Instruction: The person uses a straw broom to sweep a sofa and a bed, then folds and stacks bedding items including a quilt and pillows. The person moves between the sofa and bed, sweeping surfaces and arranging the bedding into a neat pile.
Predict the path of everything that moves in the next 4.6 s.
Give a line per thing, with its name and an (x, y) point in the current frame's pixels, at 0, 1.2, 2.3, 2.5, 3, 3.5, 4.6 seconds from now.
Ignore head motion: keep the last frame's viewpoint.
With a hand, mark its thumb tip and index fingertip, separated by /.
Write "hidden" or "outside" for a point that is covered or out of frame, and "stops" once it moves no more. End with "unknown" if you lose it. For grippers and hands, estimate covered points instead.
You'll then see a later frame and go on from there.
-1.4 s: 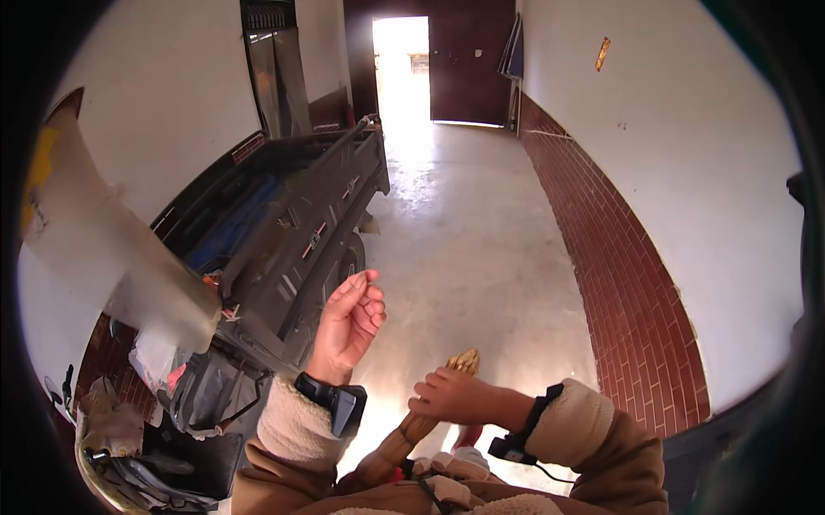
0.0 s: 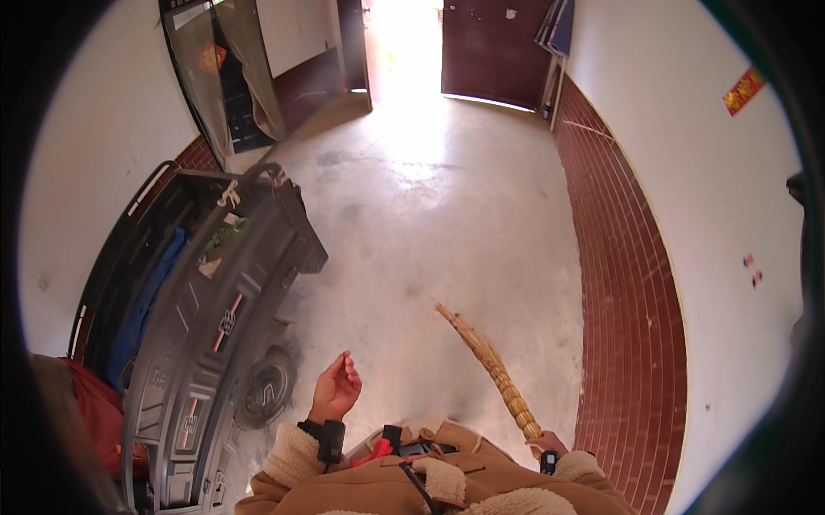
straw broom: (492, 367) (460, 187) (351, 130) (335, 126) (305, 123) (278, 118) (225, 137)
left hand: (339, 358)/(344, 355) (342, 156)/(344, 154) (291, 121)/(292, 119) (281, 122)/(283, 120) (257, 122)/(258, 120) (243, 118)/(243, 117) (198, 138)/(199, 138)
right hand: (525, 444)/(531, 443) (488, 213)/(491, 213) (382, 129)/(382, 131) (366, 122)/(366, 124) (332, 117)/(333, 119) (301, 112)/(302, 113) (244, 126)/(246, 128)

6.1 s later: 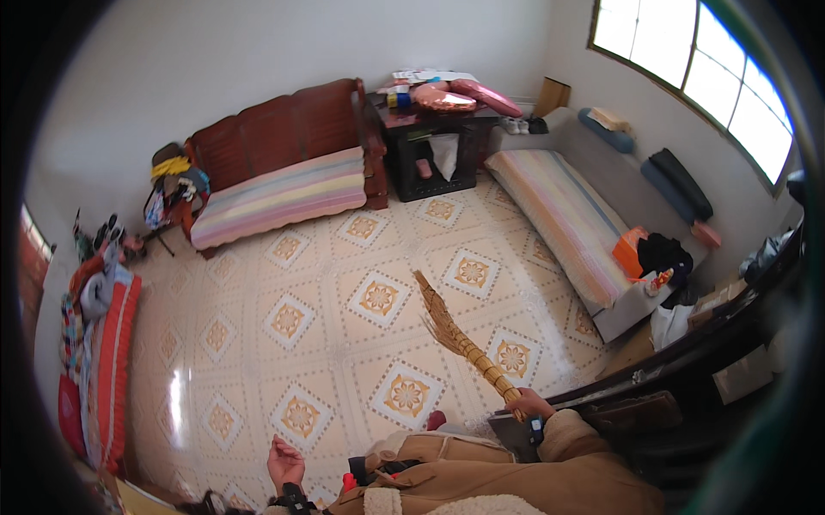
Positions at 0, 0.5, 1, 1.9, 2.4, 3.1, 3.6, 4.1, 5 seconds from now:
straw broom: (468, 349) (502, 196) (530, 230) (591, 251) (558, 234) (558, 214) (608, 212) (546, 196) (548, 176)
left hand: (272, 441)/(272, 436) (295, 333)/(300, 327) (331, 241)/(336, 236) (446, 171)/(449, 171) (482, 147)/(485, 148) (481, 149)/(483, 149) (487, 148)/(490, 149) (498, 147)/(501, 148) (510, 130)/(512, 131)
right hand: (505, 407)/(507, 403) (521, 308)/(522, 297) (515, 298)/(518, 300) (563, 292)/(582, 292) (547, 263)/(561, 266) (563, 243)/(570, 243) (598, 238)/(608, 238) (579, 234)/(577, 224) (580, 203)/(580, 197)

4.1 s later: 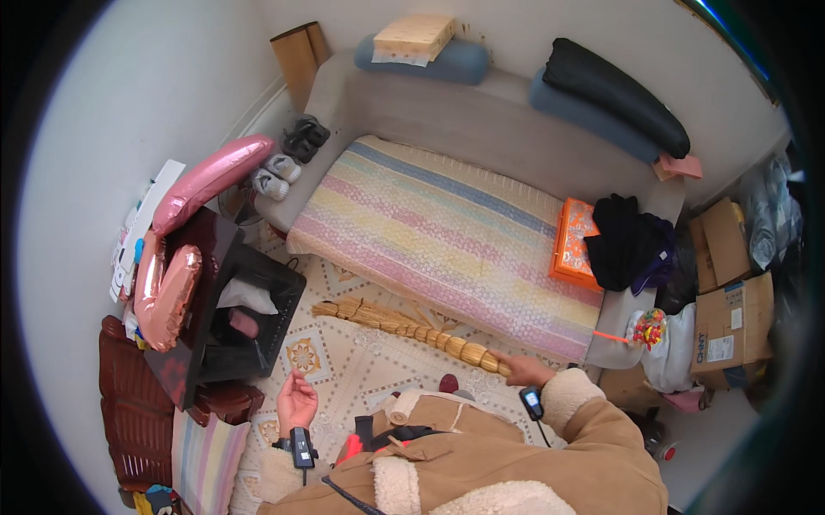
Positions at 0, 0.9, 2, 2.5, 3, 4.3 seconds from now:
straw broom: (415, 331) (388, 261) (409, 152) (356, 274) (420, 175) (382, 291)
left hand: (289, 374)/(292, 368) (269, 267)/(274, 262) (266, 289)/(268, 283) (261, 294)/(262, 288) (266, 287)/(268, 282) (276, 273)/(280, 267)
right hand: (508, 380)/(494, 347) (481, 316)/(468, 281) (469, 204)/(464, 176) (454, 249)/(423, 241) (467, 229)/(465, 206) (504, 284)/(473, 269)

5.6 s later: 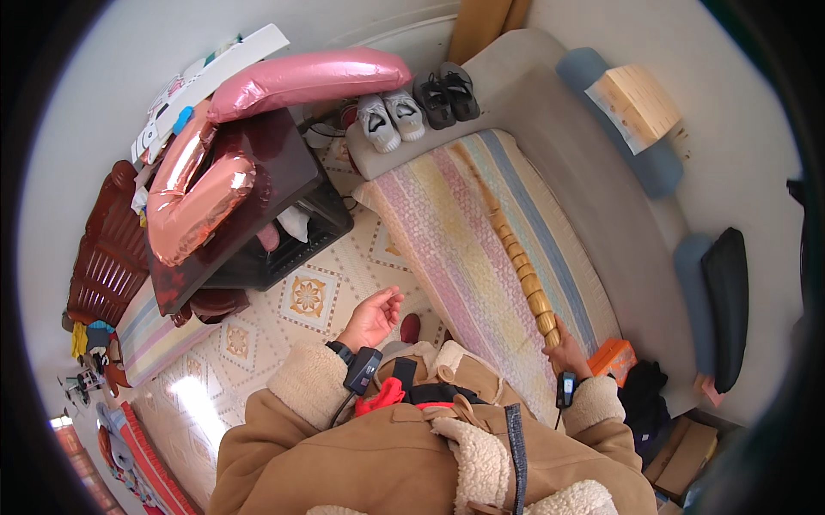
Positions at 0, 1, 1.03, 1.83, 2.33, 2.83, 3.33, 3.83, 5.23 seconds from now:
straw broom: (512, 248) (561, 335) (554, 334) (583, 230) (655, 272) (599, 292) (581, 367) (526, 354) (537, 399)
left hand: (389, 292)/(394, 289) (369, 272)/(369, 273) (369, 271)/(368, 273) (389, 238)/(394, 239) (399, 248)/(403, 249) (353, 279)/(353, 281) (380, 268)/(381, 269) (378, 261)/(378, 261) (366, 252)/(368, 253)
right hand: (543, 352)/(553, 316) (526, 411)/(547, 391) (521, 413)/(541, 392) (540, 398)/(568, 362) (585, 360)/(615, 345) (562, 358)/(580, 340) (526, 420)/(550, 411) (491, 445)/(516, 425) (483, 455)/(508, 444)

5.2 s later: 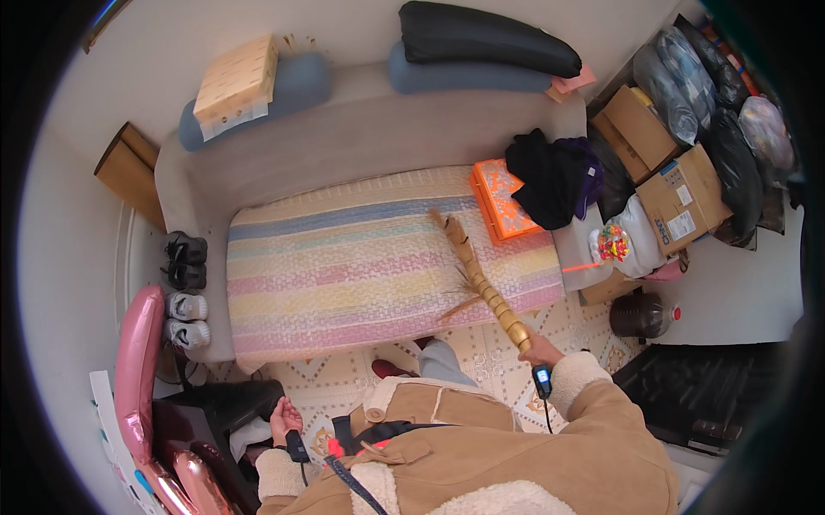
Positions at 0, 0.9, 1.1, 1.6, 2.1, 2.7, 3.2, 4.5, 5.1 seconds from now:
straw broom: (485, 288) (390, 283) (369, 330) (297, 247) (366, 436) (345, 495) outside outside outside
left hand: (279, 398)/(281, 397) (314, 450)/(317, 449) (340, 468)/(343, 466) (418, 487)/(419, 484) (439, 495)/(437, 492) outside outside outside outside
right hand: (519, 364)/(522, 333) (475, 296)/(453, 273) (467, 289)/(430, 275) (362, 246)/(341, 233) (393, 365)/(363, 374) (357, 445)/(339, 449) outside outside outside

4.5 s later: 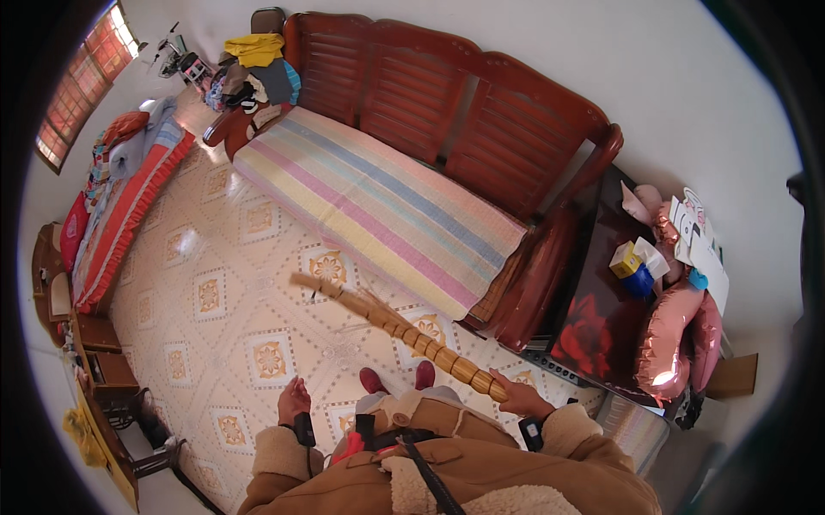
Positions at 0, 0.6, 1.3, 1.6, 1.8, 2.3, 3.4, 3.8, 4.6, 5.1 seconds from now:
straw broom: (400, 330) (425, 298) (358, 291) (332, 269) (387, 195) (326, 216) (337, 217) (340, 217) (341, 216) (371, 181)
pastel striped seat cover: (379, 206) (379, 206) (379, 206) (379, 206) (379, 206) (379, 206) (394, 226) (393, 230) (391, 209) (391, 209)
left hand: (293, 379)/(295, 379) (275, 372)/(277, 373) (261, 381)/(263, 381) (257, 351)/(261, 352) (248, 330)/(251, 330) (294, 232)/(302, 242) (350, 232)/(351, 238) (354, 233)/(354, 239) (360, 233)/(359, 241) (389, 215)/(385, 218)
right hand: (502, 407)/(497, 368) (492, 390)/(492, 351) (429, 357)/(424, 322) (423, 330)/(414, 294) (433, 268)/(439, 237) (392, 259)/(379, 233) (517, 260)/(522, 265) (517, 268)/(519, 272) (493, 247)/(502, 246) (395, 240)/(398, 224)

